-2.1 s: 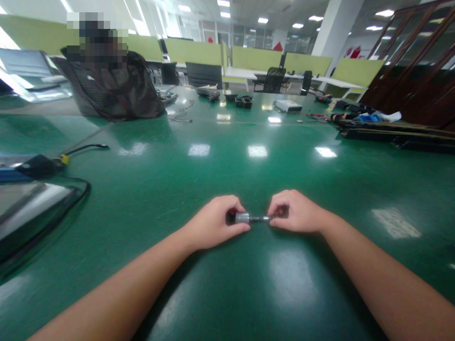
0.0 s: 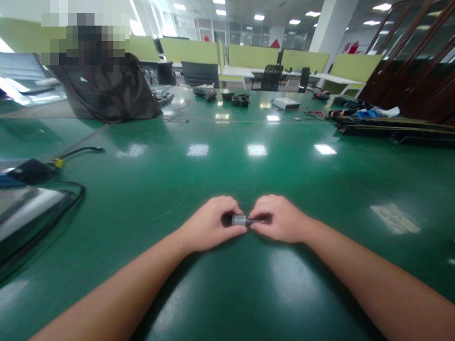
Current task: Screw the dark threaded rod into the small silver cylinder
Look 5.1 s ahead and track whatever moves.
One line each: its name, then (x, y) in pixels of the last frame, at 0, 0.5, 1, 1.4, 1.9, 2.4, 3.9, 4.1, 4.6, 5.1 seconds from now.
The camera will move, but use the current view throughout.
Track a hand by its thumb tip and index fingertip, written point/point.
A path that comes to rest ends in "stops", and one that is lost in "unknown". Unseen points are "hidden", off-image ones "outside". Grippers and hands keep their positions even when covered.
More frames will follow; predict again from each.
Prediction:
right hand: (253, 226)/(250, 225) (255, 226)/(252, 226) (261, 228)/(260, 225) (266, 226)/(266, 224) (274, 225)/(274, 221) (251, 227)/(249, 224) (249, 224)/(248, 224) (250, 225)/(249, 224) (252, 226)/(250, 225) (255, 226)/(253, 224)

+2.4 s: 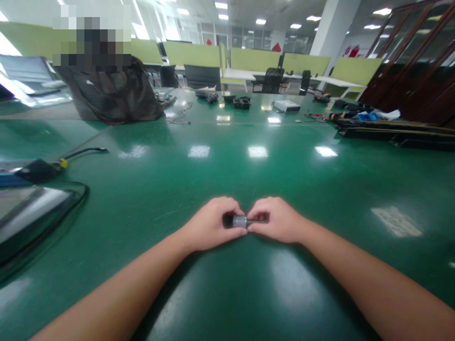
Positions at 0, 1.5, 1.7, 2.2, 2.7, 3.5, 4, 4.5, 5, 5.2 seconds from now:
right hand: (252, 228)/(250, 224) (250, 225)/(249, 224) (251, 225)/(250, 224) (253, 226)/(251, 225) (256, 227)/(254, 225) (263, 227)/(262, 225) (265, 226)/(265, 224) (270, 225)/(268, 222) (273, 225)/(271, 223) (263, 226)/(263, 223)

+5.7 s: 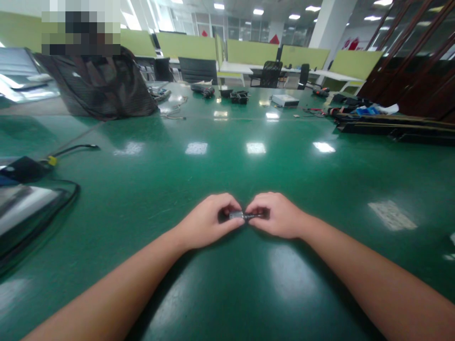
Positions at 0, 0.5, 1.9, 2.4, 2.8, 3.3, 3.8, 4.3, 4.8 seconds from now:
right hand: (251, 222)/(248, 218) (248, 226)/(246, 221) (256, 224)/(254, 224) (260, 224)/(259, 223) (268, 221)/(266, 219) (269, 223)/(266, 221) (251, 224)/(247, 220) (248, 225)/(245, 222) (249, 224)/(246, 223)

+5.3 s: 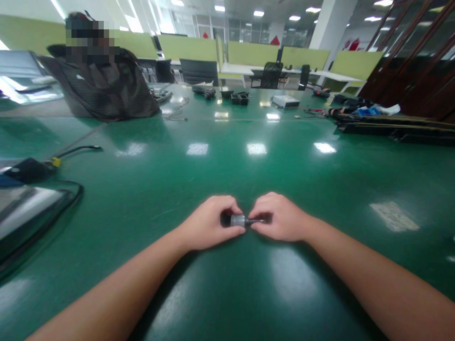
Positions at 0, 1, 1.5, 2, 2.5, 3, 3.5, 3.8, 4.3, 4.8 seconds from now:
right hand: (254, 225)/(250, 224) (257, 225)/(260, 223) (266, 224)/(266, 222) (267, 226)/(268, 222) (255, 225)/(248, 219) (252, 225)/(248, 222) (251, 224)/(247, 222) (255, 224)/(249, 223) (257, 224)/(251, 224) (255, 225)/(254, 223)

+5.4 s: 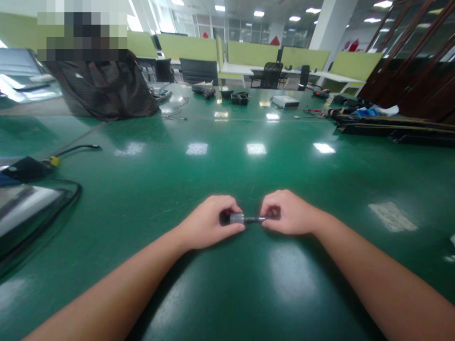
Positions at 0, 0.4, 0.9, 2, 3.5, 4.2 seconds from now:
right hand: (266, 225)/(265, 222) (273, 222)/(271, 221) (250, 226)/(248, 222) (249, 223)/(245, 222) (252, 225)/(250, 224) (259, 224)/(257, 222)

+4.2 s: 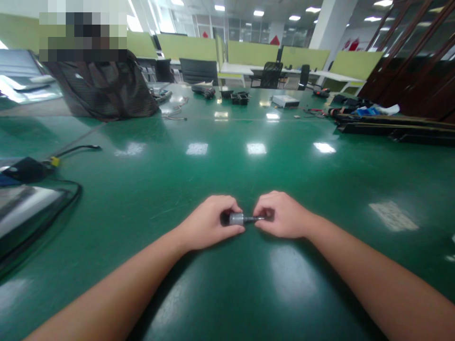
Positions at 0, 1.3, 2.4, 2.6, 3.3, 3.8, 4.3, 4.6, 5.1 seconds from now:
right hand: (259, 224)/(257, 222) (259, 223)/(257, 221) (251, 227)/(246, 222) (249, 226)/(245, 223) (249, 225)/(247, 223) (252, 225)/(249, 224) (259, 224)/(258, 224) (261, 225)/(260, 225) (273, 221)/(272, 220)

